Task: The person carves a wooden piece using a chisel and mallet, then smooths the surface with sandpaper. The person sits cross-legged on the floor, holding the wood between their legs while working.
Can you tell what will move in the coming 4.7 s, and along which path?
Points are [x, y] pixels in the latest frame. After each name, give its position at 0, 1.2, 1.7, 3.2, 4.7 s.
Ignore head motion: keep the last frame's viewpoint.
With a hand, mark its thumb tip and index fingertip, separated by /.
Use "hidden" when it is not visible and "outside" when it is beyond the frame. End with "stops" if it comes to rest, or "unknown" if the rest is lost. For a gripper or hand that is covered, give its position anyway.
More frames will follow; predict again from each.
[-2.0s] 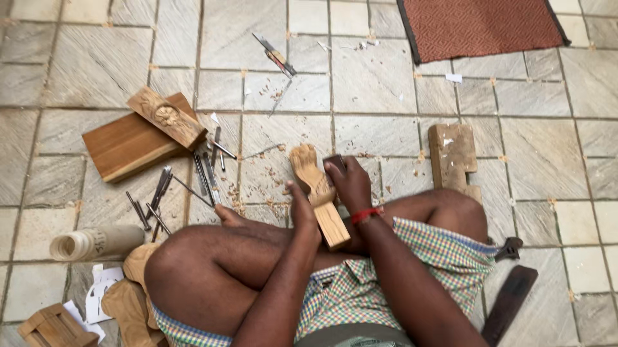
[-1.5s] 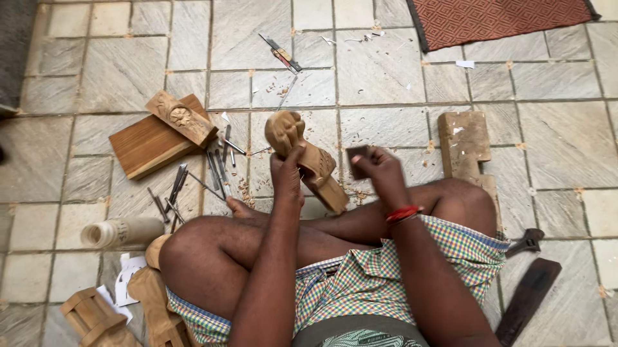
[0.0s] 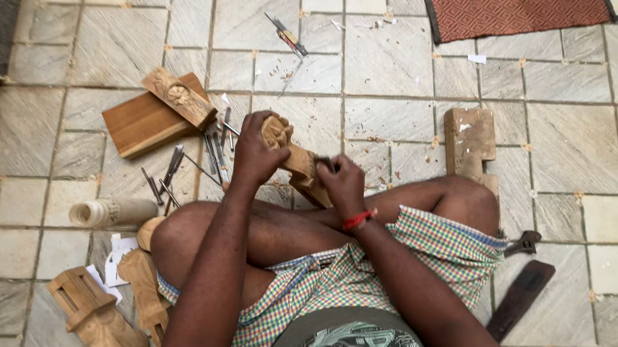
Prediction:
carved wooden paw-shaped leg: [298, 160] [300, 159] [298, 150] [303, 155] [325, 166]
dark folded sandpaper: [325, 164] [323, 145] [324, 145] [327, 153] [346, 163]
left hand: [286, 147]/[276, 113] [287, 149]/[283, 112] [288, 140]/[285, 104] [293, 140]/[278, 108] [325, 195]/[298, 183]
right hand: [319, 155]/[324, 160] [317, 152]/[321, 147] [315, 141]/[324, 138] [320, 146]/[329, 151] [344, 162]/[344, 153]

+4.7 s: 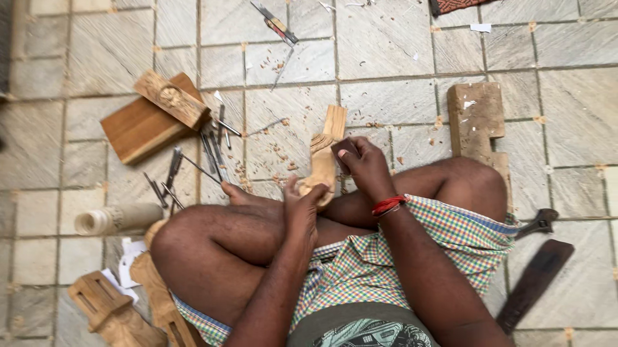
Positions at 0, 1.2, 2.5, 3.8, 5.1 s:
left hand: [325, 186]/[298, 175] [321, 172]/[329, 175] [322, 168]/[327, 167] [322, 176]/[330, 177] [324, 168]/[331, 181]
right hand: [342, 152]/[342, 142] [331, 160]/[347, 153] [339, 158]/[353, 150] [336, 151]/[353, 149] [329, 155]/[348, 147]

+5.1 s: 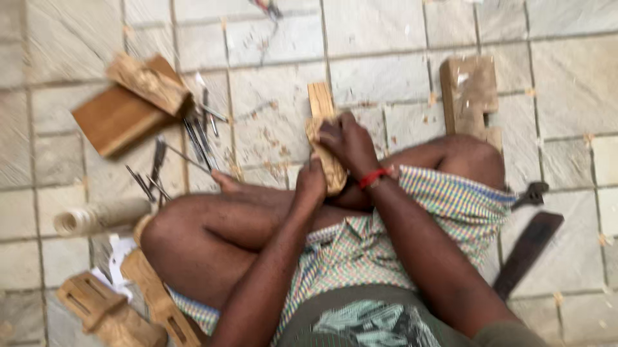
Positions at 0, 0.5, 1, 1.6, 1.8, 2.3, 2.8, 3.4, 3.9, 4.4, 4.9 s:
carved wooden paw-shaped leg: [323, 142] [324, 132] [322, 137] [321, 130] [324, 137] [323, 134] [304, 130] [319, 135] [323, 129] [327, 129] [329, 128]
dark folded sandpaper: [328, 126] [333, 143] [328, 126] [337, 118] [343, 141] [339, 116] [381, 106] [384, 107] [357, 125] [336, 125] [335, 128]
left hand: [316, 151]/[323, 164] [314, 151]/[325, 159] [313, 155]/[321, 162] [314, 156]/[320, 163] [314, 155]/[321, 164] [318, 153]/[324, 159] [330, 140]/[316, 144] [293, 137]/[309, 104] [333, 152]/[306, 138] [323, 153]/[304, 135] [328, 150]/[304, 143]
right hand: [321, 138]/[340, 129] [319, 142]/[339, 129] [320, 133]/[343, 125] [328, 134]/[347, 135] [326, 135]/[344, 131] [330, 125]/[346, 126] [379, 100]/[378, 100] [383, 102]/[383, 97] [356, 127]/[359, 123] [339, 123]/[337, 122] [336, 125]/[332, 121]

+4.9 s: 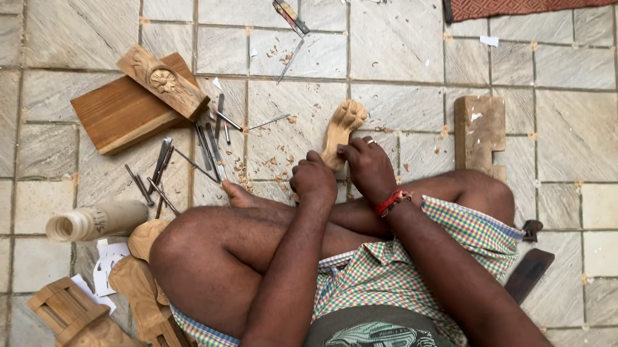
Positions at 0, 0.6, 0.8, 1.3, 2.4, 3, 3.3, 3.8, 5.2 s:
dark folded sandpaper: [344, 151] hidden hidden hidden hidden hidden hidden [351, 141] hidden
left hand: [330, 172]/[307, 162] [327, 175]/[305, 159] [325, 172]/[306, 159] [326, 175]/[305, 159] [330, 182]/[305, 161] [325, 177]/[303, 168] [322, 181]/[302, 171] [321, 186]/[304, 172] [321, 193]/[308, 179]

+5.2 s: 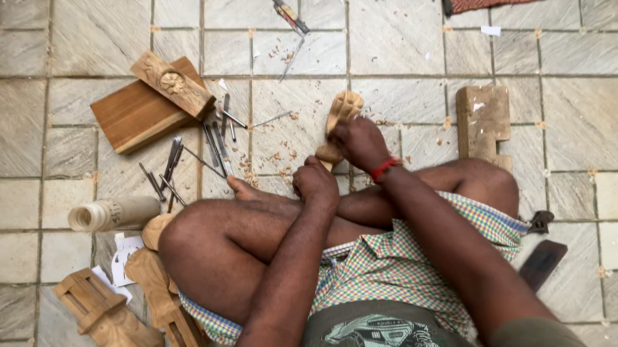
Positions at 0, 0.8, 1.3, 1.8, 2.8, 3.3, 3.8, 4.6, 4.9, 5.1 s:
carved wooden paw-shaped leg: [331, 147] [329, 137] [331, 136] [323, 136] [326, 136] [323, 130] [324, 135] [330, 135] [327, 136] [326, 138]
dark folded sandpaper: hidden [354, 144] [350, 142] [340, 123] [342, 130] [334, 107] [338, 123] [351, 112] [345, 125] [344, 135]
left hand: [320, 183]/[307, 171] [341, 159]/[339, 181] [307, 122]/[323, 85] [300, 124]/[303, 107] stops
right hand: [333, 137]/[332, 134] [353, 140]/[350, 138] [345, 141]/[354, 140] [338, 129]/[345, 130] [334, 126]/[345, 123] [331, 118]/[343, 115] [332, 124]/[345, 118] [343, 115]/[351, 113] [337, 127]/[344, 127] [339, 133]/[349, 134]

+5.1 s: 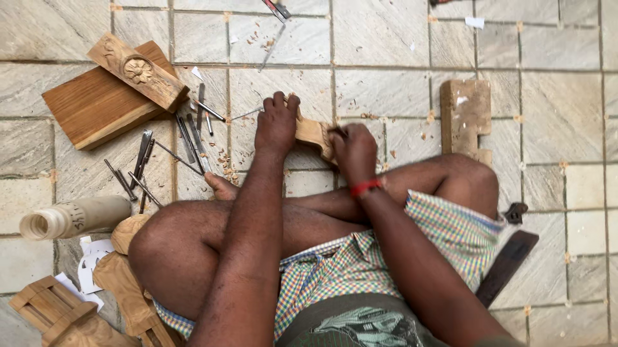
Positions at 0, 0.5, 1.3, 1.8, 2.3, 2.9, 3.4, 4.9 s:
dark folded sandpaper: [336, 133] [343, 136] [344, 134] [338, 116] [347, 128] hidden hidden hidden
left hand: [286, 118]/[292, 98] [286, 119]/[292, 99] [282, 124]/[292, 100] [290, 127]/[292, 109] [300, 180]/[262, 151] [299, 149]/[291, 139] [299, 148]/[289, 137] [298, 155]/[285, 136]
right hand: [331, 131]/[340, 131] [339, 129]/[343, 132] [336, 130]/[347, 137] [335, 115]/[348, 122] [349, 134]/[349, 124] [318, 136]/[315, 124] [322, 137]/[313, 123] [327, 131]/[319, 124]

